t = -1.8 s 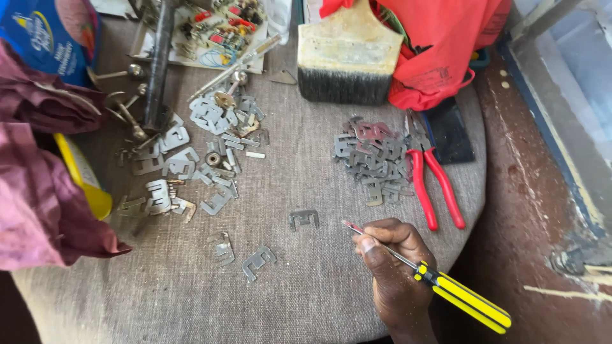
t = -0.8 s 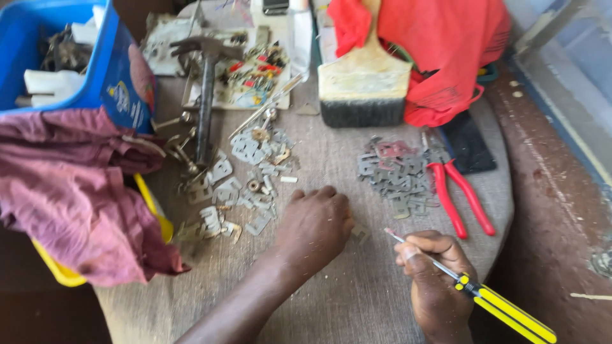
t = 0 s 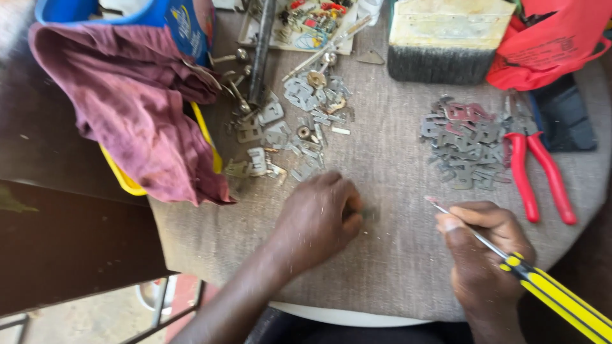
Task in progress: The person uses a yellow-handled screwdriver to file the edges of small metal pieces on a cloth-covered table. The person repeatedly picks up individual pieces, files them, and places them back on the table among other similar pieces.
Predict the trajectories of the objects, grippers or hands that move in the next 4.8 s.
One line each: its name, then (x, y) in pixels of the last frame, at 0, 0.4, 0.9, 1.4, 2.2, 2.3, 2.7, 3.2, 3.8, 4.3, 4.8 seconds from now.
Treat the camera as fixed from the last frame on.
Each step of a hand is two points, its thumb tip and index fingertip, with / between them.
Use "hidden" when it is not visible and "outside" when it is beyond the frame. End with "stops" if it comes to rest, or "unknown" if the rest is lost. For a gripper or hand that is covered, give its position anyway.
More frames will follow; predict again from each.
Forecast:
yellow-handled screwdriver: (526, 271) (464, 263) (459, 251) (449, 255) (458, 236) (462, 241) (463, 236) (509, 243) (530, 262) (498, 246) (469, 233)
E-shaped metal piece: (368, 212) (380, 178) (368, 195) (369, 196) (370, 188) (368, 195) (372, 190) (374, 187) (391, 193) (401, 199) (392, 192)
left hand: (352, 214)/(349, 215) (374, 179)/(370, 185) (370, 199)/(368, 196) (367, 195)/(368, 199) (367, 195)/(364, 199) (367, 196)/(365, 198) (364, 192)/(365, 199) (372, 184)/(373, 186) (367, 202)/(399, 191) (383, 207)/(403, 197) (378, 208)/(396, 192)
right hand: (448, 220)/(455, 216) (409, 214)/(412, 206) (399, 212)/(404, 211) (392, 211)/(397, 212) (400, 205)/(404, 203) (400, 203)/(402, 202) (398, 202)/(401, 201) (427, 205)/(429, 206) (462, 207)/(468, 208) (427, 213)/(433, 214) (410, 212)/(413, 213)

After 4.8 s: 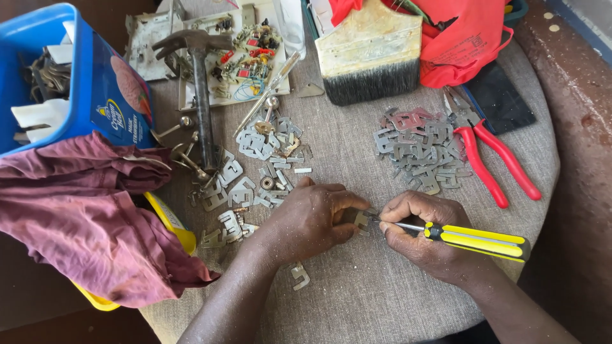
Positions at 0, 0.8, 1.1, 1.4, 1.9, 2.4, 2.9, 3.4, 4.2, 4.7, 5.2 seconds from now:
yellow-handled screwdriver: (447, 234) (443, 245) (455, 240) (440, 241) (462, 230) (439, 263) (411, 253) (412, 263) (410, 241) (448, 255) (465, 235)
E-shaped metal piece: (361, 219) (360, 221) (361, 222) (358, 220) (357, 233) (346, 218) (341, 221) (344, 223) (338, 224) (338, 220) (346, 207)
left hand: (356, 233)/(369, 212) (348, 232)/(366, 214) (348, 231)/(363, 212) (347, 229)/(362, 214) (347, 216)/(351, 210) (331, 203)/(345, 203) (330, 208)/(339, 210) (330, 207)/(340, 210) (331, 212)/(340, 216) (329, 210)/(338, 211) (342, 222)/(334, 216)
right hand: (387, 229)/(390, 229) (378, 237)/(379, 233) (380, 236)/(383, 235) (377, 236)/(377, 234) (385, 216)/(390, 208) (370, 244)/(368, 236) (350, 242)/(353, 240) (350, 240)/(354, 240) (352, 234)/(354, 231) (383, 236)/(387, 233) (390, 228)/(392, 220)

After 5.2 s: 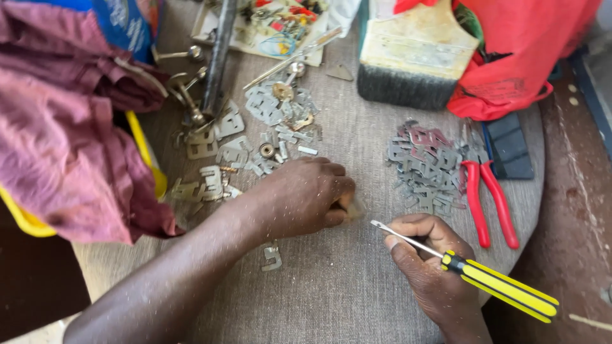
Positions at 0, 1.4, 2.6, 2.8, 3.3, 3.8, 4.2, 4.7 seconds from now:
yellow-handled screwdriver: (463, 268) (436, 275) (431, 277) (429, 275) (424, 278) (425, 268) (432, 268) (426, 268)
E-shaped metal piece: (354, 207) (360, 218) (355, 219) (358, 218) (356, 221) (358, 216) stops
left hand: (345, 220)/(338, 213) (352, 228)/(341, 232) (351, 227)/(346, 225) (348, 229)/(344, 231) (346, 227)/(341, 230) (347, 228)/(343, 226) stops
right hand: (389, 241)/(393, 234) (382, 234)/(383, 233) (374, 235)/(379, 233) (372, 235)/(376, 232) (370, 232)/(374, 228) stops

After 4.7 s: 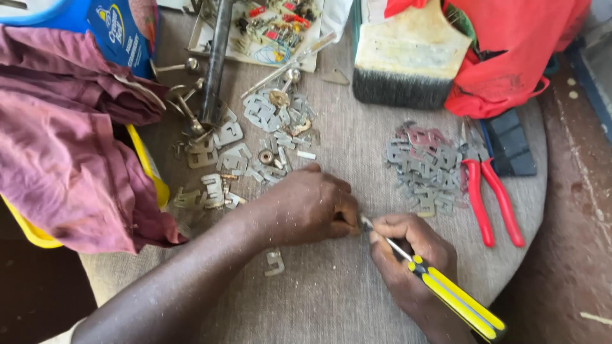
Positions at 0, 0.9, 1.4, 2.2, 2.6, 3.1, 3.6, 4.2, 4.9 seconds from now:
yellow-handled screwdriver: (429, 274) (491, 293) (507, 312) (465, 268) (449, 276) (445, 278) (466, 272) (448, 272) (446, 268)
E-shaped metal piece: (361, 223) (359, 221) (357, 228) (354, 241) (347, 243) (345, 242) (347, 246) (347, 235) (348, 236)
left hand: (348, 236)/(348, 233) (349, 199)/(359, 196) (358, 237)/(348, 237) (335, 230)/(332, 239) (333, 234)/(334, 239) (332, 236)/(329, 241) (332, 236)/(335, 236) (352, 244)/(332, 250) (352, 244)/(335, 256)
right hand: (375, 238)/(376, 234) (430, 233)/(439, 230) (447, 241)/(458, 241) (389, 256)/(394, 254) (377, 258)/(380, 256) (372, 259)/(374, 256) (383, 250)/(385, 248) (378, 249)/(381, 248) (374, 245)/(377, 244)

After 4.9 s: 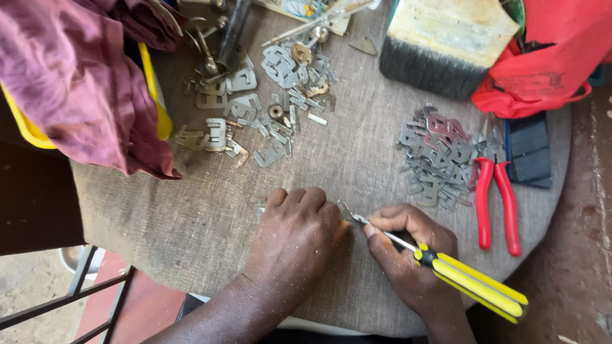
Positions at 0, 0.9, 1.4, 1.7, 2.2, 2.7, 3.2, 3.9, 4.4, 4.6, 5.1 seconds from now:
yellow-handled screwdriver: (436, 262) (429, 236) (457, 254) (452, 271) (442, 264) (450, 244) (447, 239) (470, 272) (467, 268) (454, 252) (451, 240)
E-shaped metal piece: (345, 211) (350, 211) (346, 219) (348, 223) (348, 220) (346, 227) (347, 226) (347, 227) (342, 227) (348, 215) (350, 216)
left hand: (348, 220)/(328, 228) (352, 221)/(330, 228) (343, 224)/(334, 224) (348, 222)/(332, 215) (349, 229)/(333, 223) (345, 234)/(335, 224) (342, 234)/(332, 226) (347, 237)/(337, 233) (329, 227)/(317, 238) (336, 237)/(328, 248) (339, 240)/(329, 251)
right hand: (369, 226)/(372, 225) (364, 214)/(366, 213) (380, 227)/(383, 223) (381, 233)/(386, 230) (373, 232)/(372, 229) (373, 230)/(375, 229) (370, 227)/(371, 225) (390, 233)/(394, 222) (387, 234)/(391, 228) (379, 226)/(381, 223) (376, 225)/(377, 223)

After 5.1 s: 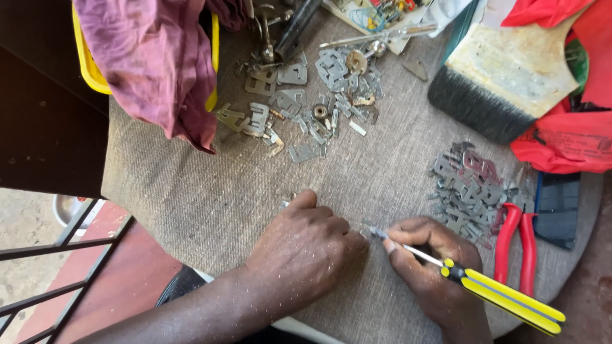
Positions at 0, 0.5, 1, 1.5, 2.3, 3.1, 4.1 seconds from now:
yellow-handled screwdriver: (463, 275) (456, 275) (462, 275) (455, 270) (455, 272) (497, 314) outside
E-shaped metal piece: (367, 230) (371, 234) (364, 231) (367, 226) (369, 229) (363, 244) (367, 239)
left hand: (350, 252)/(338, 260) (349, 252)/(343, 258) (345, 248)/(332, 259) (353, 255)/(343, 254) (353, 263)/(345, 260) (360, 236)/(361, 241) (362, 224)/(354, 226)
right hand: (388, 244)/(390, 243) (383, 241)/(384, 240) (389, 242)/(390, 242) (384, 240)/(385, 238) (387, 245)/(390, 247) (421, 260)/(428, 255) (527, 270)/(531, 252)

